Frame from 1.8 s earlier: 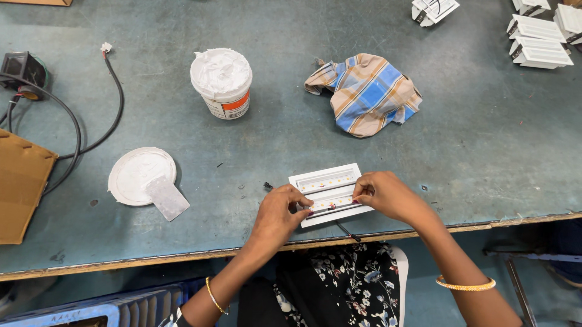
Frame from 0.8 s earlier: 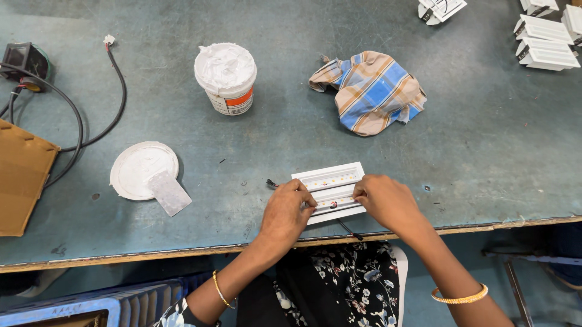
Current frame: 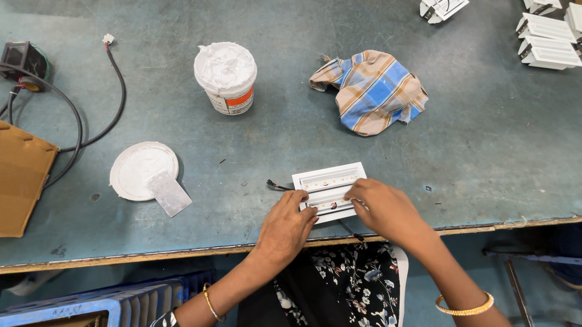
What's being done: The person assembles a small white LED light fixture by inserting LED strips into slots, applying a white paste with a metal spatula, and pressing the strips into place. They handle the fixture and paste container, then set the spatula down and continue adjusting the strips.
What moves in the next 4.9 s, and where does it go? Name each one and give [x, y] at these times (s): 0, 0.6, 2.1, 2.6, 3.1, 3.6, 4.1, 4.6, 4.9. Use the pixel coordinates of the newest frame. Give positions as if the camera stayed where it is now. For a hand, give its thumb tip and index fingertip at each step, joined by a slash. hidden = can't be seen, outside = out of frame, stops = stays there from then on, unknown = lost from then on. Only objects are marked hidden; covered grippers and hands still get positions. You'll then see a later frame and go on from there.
white LED light fixture: [332, 192] [333, 191] [333, 190] [343, 187] [337, 184] [343, 182] [344, 182] [343, 182] [338, 186]
left hand: [314, 221]/[313, 210] [303, 220]/[314, 208] [311, 216]/[311, 202] [313, 214]/[314, 195] [314, 216]/[321, 194] [320, 215]/[326, 200] [318, 218]/[325, 203] [317, 216]/[325, 199] [314, 212]/[318, 196]
right hand: [354, 203]/[349, 199] [342, 215]/[323, 204] [343, 209]/[329, 197] [295, 192]/[260, 151] [236, 195]/[197, 165] [217, 190]/[199, 171] [212, 186]/[195, 174] [213, 182]/[194, 176] [227, 152]/[214, 142]

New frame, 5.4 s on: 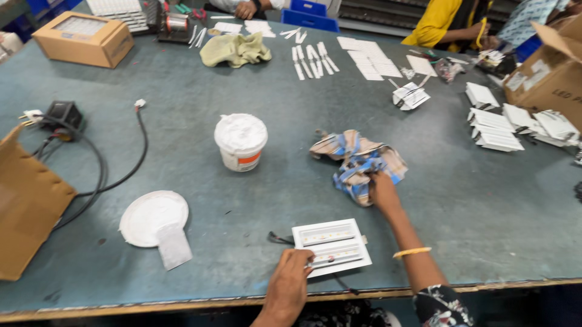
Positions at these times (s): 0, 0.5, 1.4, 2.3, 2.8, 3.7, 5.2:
white LED light fixture: [331, 247] [328, 249] [325, 249] [329, 248] [329, 253] [349, 287] [327, 284]
blue and beige plaid cloth: [362, 164] [366, 171] [372, 171] stops
left hand: [308, 269]/[311, 254] [301, 274]/[307, 261] [302, 274]/[312, 264] [320, 280]/[319, 262] [316, 285]/[318, 266] [340, 320]/[346, 299] [309, 319]/[317, 294]
right hand: [366, 174]/[360, 160] [366, 193]/[382, 173] [347, 262]/[345, 229] [373, 246]/[378, 236] [335, 299]/[339, 297] outside/[343, 309] [356, 301]/[365, 290]

